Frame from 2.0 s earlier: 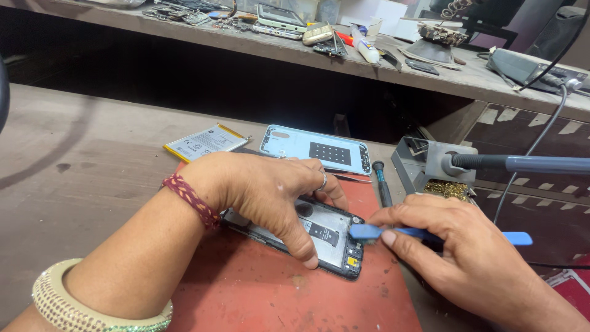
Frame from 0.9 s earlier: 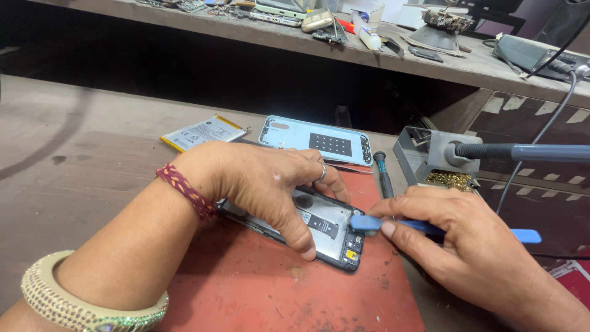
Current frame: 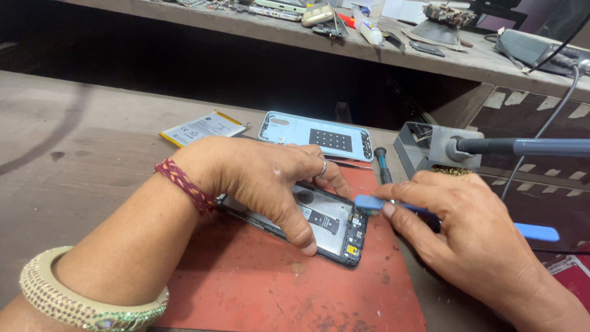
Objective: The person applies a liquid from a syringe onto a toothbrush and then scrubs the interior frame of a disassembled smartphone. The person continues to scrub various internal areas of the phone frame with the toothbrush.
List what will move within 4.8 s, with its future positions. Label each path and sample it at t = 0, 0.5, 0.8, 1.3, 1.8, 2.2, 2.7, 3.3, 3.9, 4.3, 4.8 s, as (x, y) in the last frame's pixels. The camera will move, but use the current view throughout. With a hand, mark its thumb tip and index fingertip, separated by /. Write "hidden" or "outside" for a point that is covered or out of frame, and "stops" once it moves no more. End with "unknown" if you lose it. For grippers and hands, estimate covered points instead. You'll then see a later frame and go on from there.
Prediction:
blue toothbrush: (455, 219) (455, 219) (447, 223) (449, 198) (439, 209) (431, 212) (431, 214) (420, 222) (415, 224) (428, 212) (418, 222)
right hand: (390, 211)/(384, 201) (390, 210)/(384, 199) (380, 214)/(371, 203) (398, 211)/(382, 196) (387, 223)/(378, 210) (383, 228)/(372, 216) (382, 228)/(371, 217) (378, 244)/(361, 233) (378, 248)/(362, 236) (386, 228)/(377, 214) (373, 247)/(359, 235)

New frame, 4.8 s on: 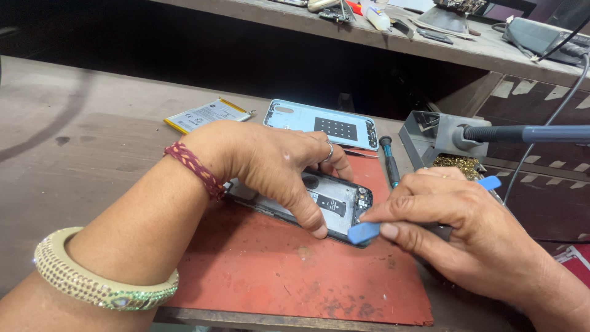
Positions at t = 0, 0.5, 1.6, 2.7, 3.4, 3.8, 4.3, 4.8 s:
blue toothbrush: (425, 209) (438, 197) (454, 205) (378, 181) (392, 170) (346, 183) (365, 172) (333, 181)
black smartphone inner frame: (298, 197) (303, 189) (301, 194) (306, 197) (315, 192) (316, 195) (311, 189) (312, 194)
left hand: (315, 241)/(347, 185) (328, 224)/(338, 182) (306, 231)/(340, 164) (306, 187)/(334, 167) (291, 212)/(337, 168) (289, 209)/(331, 165) (269, 200)/(294, 167) (269, 206)/(294, 168)
right hand: (379, 234)/(365, 222) (394, 212)/(383, 193) (399, 237)/(385, 218) (327, 227)/(313, 218) (346, 219)/(336, 210) (301, 233)/(290, 225) (322, 217)/(310, 208) (287, 228)/(270, 216)

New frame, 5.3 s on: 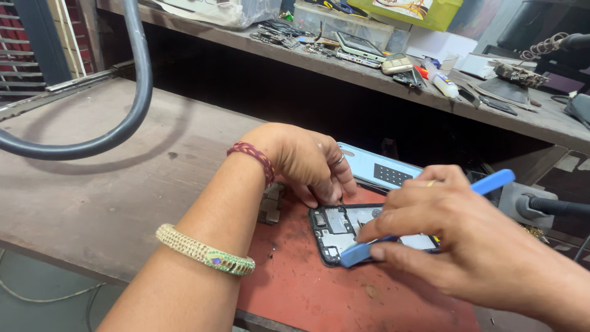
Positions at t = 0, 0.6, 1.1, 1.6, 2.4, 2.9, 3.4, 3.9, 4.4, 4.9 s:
blue toothbrush: (428, 218) (407, 214) (403, 204) (405, 207) (417, 213) (435, 211) (402, 222) (401, 226) (407, 222) (398, 211)
black smartphone inner frame: (382, 232) (381, 231) (377, 232) (379, 235) (381, 237) (387, 241) (382, 238) (381, 241) (378, 245) (375, 243)
left hand: (331, 205)/(351, 198) (335, 204)/(351, 204) (340, 209)/(351, 211) (344, 207)/(352, 206) (340, 212)/(353, 202) (338, 212)/(354, 201) (333, 222)/(356, 206) (331, 221)/(358, 205) (331, 224)/(361, 208) (333, 223)/(364, 210)
right hand: (383, 259)/(370, 246) (366, 263)/(354, 253) (350, 252)/(347, 243) (356, 250)/(341, 240) (354, 248)/(344, 238) (371, 228)/(359, 214) (357, 233)/(341, 221) (355, 240)/(340, 230) (360, 240)/(341, 224) (355, 237)/(340, 227)

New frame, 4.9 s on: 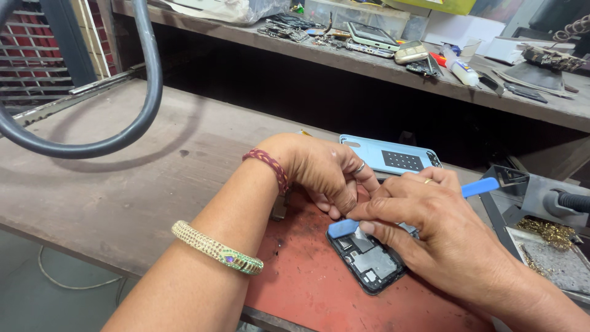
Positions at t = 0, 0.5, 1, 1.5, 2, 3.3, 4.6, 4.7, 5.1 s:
blue toothbrush: (414, 207) (417, 209) (411, 204) (415, 198) (428, 196) (418, 190) (412, 197) (415, 191) (412, 197)
black smartphone inner frame: (392, 239) (393, 238) (392, 238) (404, 245) (411, 241) (418, 235) stops
left hand: (348, 219)/(380, 206) (350, 218)/(384, 207) (353, 222)/(381, 213) (364, 217)/(372, 214) (336, 202)/(335, 197) (338, 211)/(343, 205) stops
right hand: (370, 233)/(354, 223) (369, 235)/(356, 225) (371, 236)/(354, 232) (368, 226)/(347, 212) (378, 209)/(375, 205) (381, 206)/(365, 195) (378, 218)/(368, 211) (380, 209)/(368, 199) (379, 219)/(367, 212)

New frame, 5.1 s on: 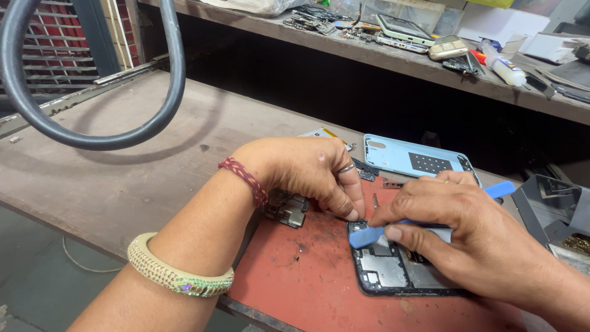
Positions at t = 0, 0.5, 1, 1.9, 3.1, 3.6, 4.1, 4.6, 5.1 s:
blue toothbrush: (431, 214) (434, 210) (449, 202) (443, 209) (429, 203) (427, 203) (430, 203) (435, 204) (435, 211)
right hand: (392, 236)/(379, 227) (391, 231)/(375, 220) (400, 217)/(382, 204) (402, 225)/(382, 209) (400, 224)/(385, 216) (403, 226)/(388, 223) (400, 228)/(388, 222) (405, 229)/(391, 224) (404, 231)/(388, 226)

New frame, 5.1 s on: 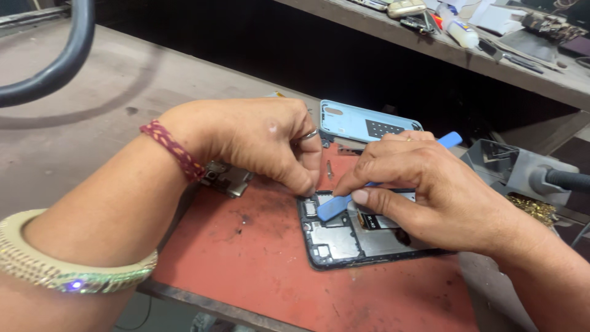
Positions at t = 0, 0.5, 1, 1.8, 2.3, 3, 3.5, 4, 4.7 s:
blue toothbrush: (390, 175) (394, 181) (444, 172) (428, 169) (413, 179) (417, 179) stops
black smartphone inner frame: (378, 228) (378, 228) (401, 229) (408, 242) stops
left hand: (301, 194)/(298, 192) (309, 195)/(302, 193) (334, 180)/(326, 174) (332, 196)/(335, 194) stops
right hand: (358, 199)/(342, 194) (360, 204)/(344, 198) (400, 199)/(390, 192) (381, 187)/(369, 181) (376, 210)/(362, 201) (379, 203)/(366, 197) stops

